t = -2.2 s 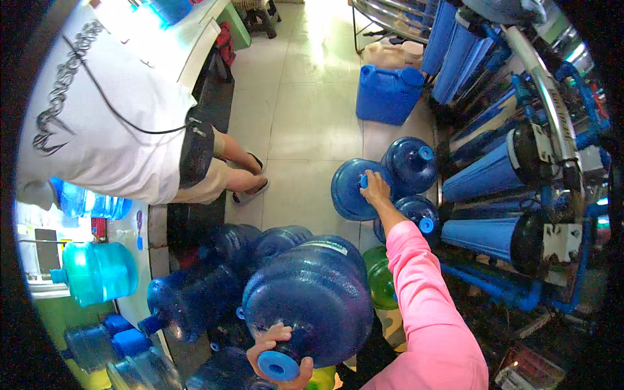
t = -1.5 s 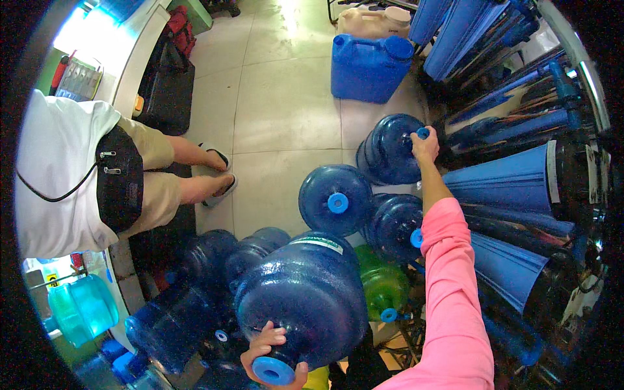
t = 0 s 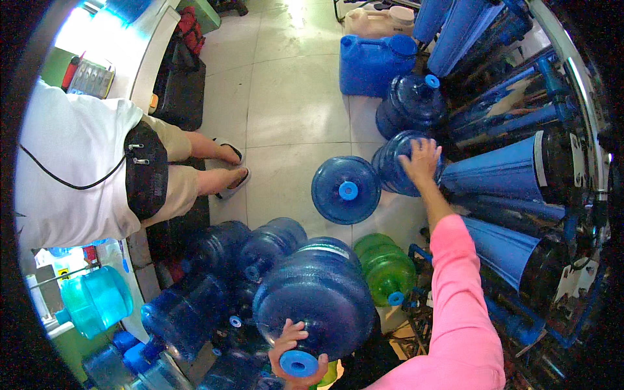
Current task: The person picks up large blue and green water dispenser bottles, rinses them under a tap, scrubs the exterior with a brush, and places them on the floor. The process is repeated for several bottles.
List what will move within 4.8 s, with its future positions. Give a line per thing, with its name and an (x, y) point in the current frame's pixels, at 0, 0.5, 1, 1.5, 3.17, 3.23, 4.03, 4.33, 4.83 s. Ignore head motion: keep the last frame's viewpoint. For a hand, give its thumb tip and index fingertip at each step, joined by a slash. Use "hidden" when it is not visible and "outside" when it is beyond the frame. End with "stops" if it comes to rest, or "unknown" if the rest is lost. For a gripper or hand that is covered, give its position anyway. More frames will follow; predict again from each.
blue water bottle with blue cap and label: (313, 300) (323, 282) (320, 247) (317, 241) (351, 187) stops
blue water bottle with blue cap: (345, 189) (344, 159) (356, 120) stops
blue water bottle with white label: hidden hidden hidden (312, 324) (312, 324) (312, 324) (312, 332) outside outside
left hand: (326, 354)/(294, 343) (343, 332)/(307, 323) (330, 282)/(303, 265) (321, 265)/(298, 249) outside outside outside outside outside
right hand: (400, 158)/(410, 141) (354, 161)/(347, 144) (359, 140)/(371, 115) (387, 296)/(396, 278) (363, 339)/(362, 332) (362, 345)/(360, 337) (309, 354)/(308, 340) outside outside

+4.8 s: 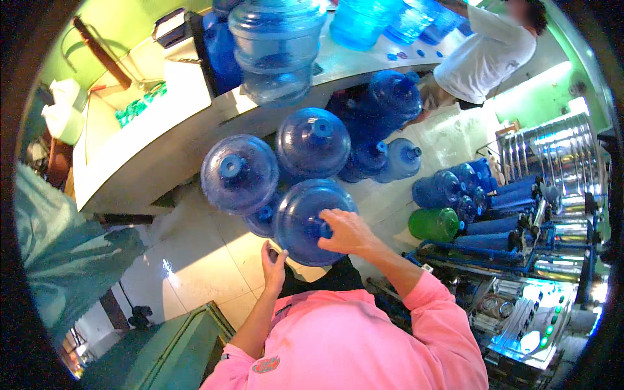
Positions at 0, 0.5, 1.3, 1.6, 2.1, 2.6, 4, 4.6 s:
blue water bottle with white label: (315, 221) (296, 222) (309, 216) stops
left hand: (286, 251)/(270, 239) (308, 242)/(279, 227) (310, 228)/(282, 215) (324, 231)/(297, 218) (338, 231)/(316, 214) (298, 232)/(264, 215) (208, 229)/(196, 200) (238, 192)/(238, 157)
right hand: (322, 241)/(323, 217) (335, 240)/(328, 215) (395, 218)/(392, 220) (390, 211)/(387, 213) (392, 222)/(390, 224) (385, 229)/(382, 230) (354, 252)/(352, 250) (287, 283)/(286, 282)

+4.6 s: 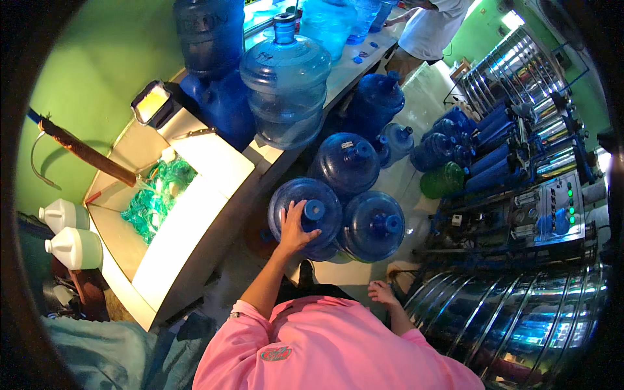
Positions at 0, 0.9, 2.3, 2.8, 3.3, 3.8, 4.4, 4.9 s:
clear blue water bottle with K Water label: (304, 214) (164, 248) (145, 210) (151, 208) (148, 202) (149, 202) (146, 208) (138, 211)
yellow sponge: (151, 101) (151, 101) (151, 101) (151, 101) (145, 105) (142, 108) (153, 181) (172, 176)
blue hose with brown cloth-wrapped end: (93, 156) (93, 156) (79, 147) (77, 152) (69, 142) stops
small blue bottle cap: (314, 210) (42, 285) (112, 194) (116, 194) (119, 195) (122, 195) (129, 198) (126, 202)
left hand: (316, 230)/(302, 202) (64, 289)/(54, 277) (132, 203)/(121, 196) (136, 202)/(128, 191) (143, 198)/(129, 194) (148, 204)/(127, 192) (151, 200)/(141, 193) (145, 206)/(137, 193)
right hand: (372, 283)/(370, 283) (355, 275)/(352, 274) (112, 184)/(120, 157) (108, 204)/(116, 195) (150, 113)/(147, 98) (135, 117)/(143, 114) (151, 180)/(143, 173) (158, 180)/(160, 184)

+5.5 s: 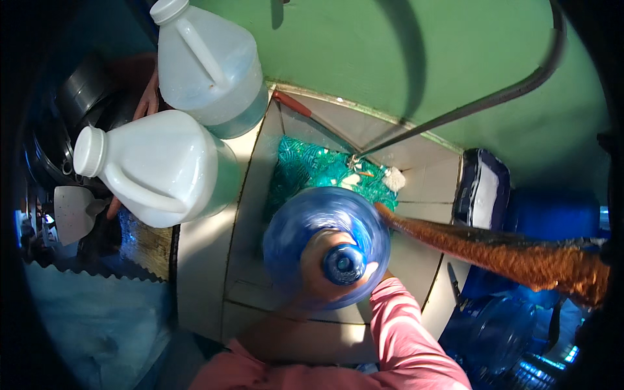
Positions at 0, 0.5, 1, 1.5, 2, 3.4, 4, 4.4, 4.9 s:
clear blue water bottle with K Water label: (326, 247) (347, 257) (326, 271) (312, 284) (363, 256) (347, 240) (351, 242) (344, 225) (359, 266)
yellow sponge: (387, 262) (379, 267) (389, 250) (420, 269) (493, 200) stops
blue hose with brown cloth-wrapped end: (497, 253) (497, 253) (497, 253) (497, 253) (497, 253) (473, 185) (460, 155) (484, 183) (528, 272)
small blue bottle cap: (344, 263) (359, 268) (105, 225) (49, 267) (350, 205) hidden hidden hidden hidden
left hand: (367, 263)/(352, 236) (377, 273)/(370, 245) (142, 219)/(176, 198) (73, 266)/(94, 225) (364, 225)/(368, 199) (322, 235)/(318, 201) (329, 232)/(323, 200) (340, 206)/(339, 189) (388, 222)/(382, 206)
right hand: (354, 225)/(342, 225) (375, 271)/(388, 255) (398, 262)/(413, 242) (447, 272)/(442, 250) (404, 203)/(424, 158) (330, 217)/(335, 212) (334, 214)/(339, 203) (335, 213)/(344, 210) (439, 231)/(443, 216)

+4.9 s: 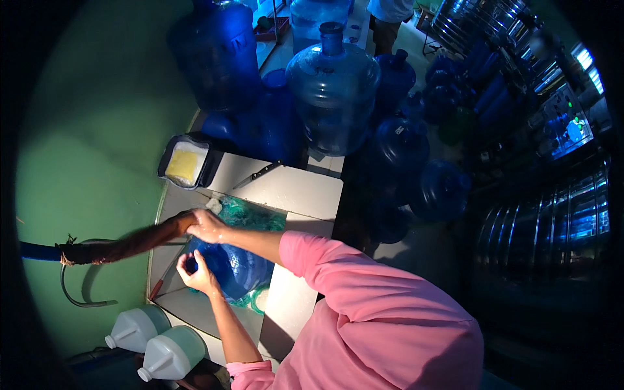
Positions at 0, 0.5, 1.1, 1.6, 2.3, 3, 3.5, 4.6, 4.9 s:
clear blue water bottle with K Water label: (232, 265) (224, 261) (224, 256) (216, 261) (212, 259) (223, 256) (231, 256) (221, 263) (220, 263)
blue hose with brown cloth-wrapped end: (135, 244) (123, 262) (113, 262) (107, 263) (98, 272) (110, 263) (126, 252) (119, 267) (121, 264)
left hand: (195, 252)/(188, 256) (203, 266)/(188, 259) (183, 252)/(183, 250) (181, 256)/(179, 255) (162, 248)/(160, 249) (192, 260)/(185, 255) (185, 257)/(179, 254) (188, 254)/(179, 253) (191, 254)/(182, 250)
right hand: (184, 231)/(182, 221) (177, 278)/(171, 261) (191, 262)/(187, 246) (193, 276)/(182, 262) (177, 274)/(174, 263) (194, 264)/(195, 261) (191, 260)/(188, 252) (197, 256)/(196, 249) (194, 264)/(191, 254)

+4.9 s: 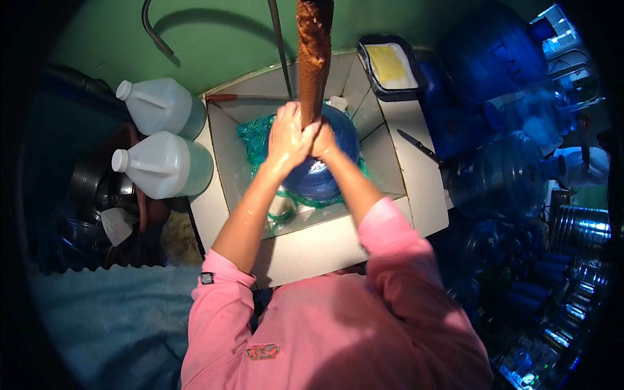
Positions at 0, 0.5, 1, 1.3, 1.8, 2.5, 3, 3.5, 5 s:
clear blue water bottle with K Water label: (316, 156) (313, 159) (323, 151) (382, 169) (336, 153) (203, 92) (181, 102) (182, 94) (333, 161)
blue hose with brown cloth-wrapped end: (313, 54) (313, 37) outside outside outside outside outside outside (299, 48)
left hand: (317, 124)/(311, 109) (314, 137)/(303, 124) (238, 83)/(224, 66) (261, 173)/(271, 159) (223, 206)/(216, 162) unknown
right hand: (296, 128)/(303, 117) (286, 147)/(291, 139) (304, 132)/(316, 116) (525, 180)/(520, 150) (493, 143)/(484, 135) (330, 147)/(311, 143) (315, 149)/(293, 146) (315, 149)/(293, 147) (313, 141)/(329, 126)

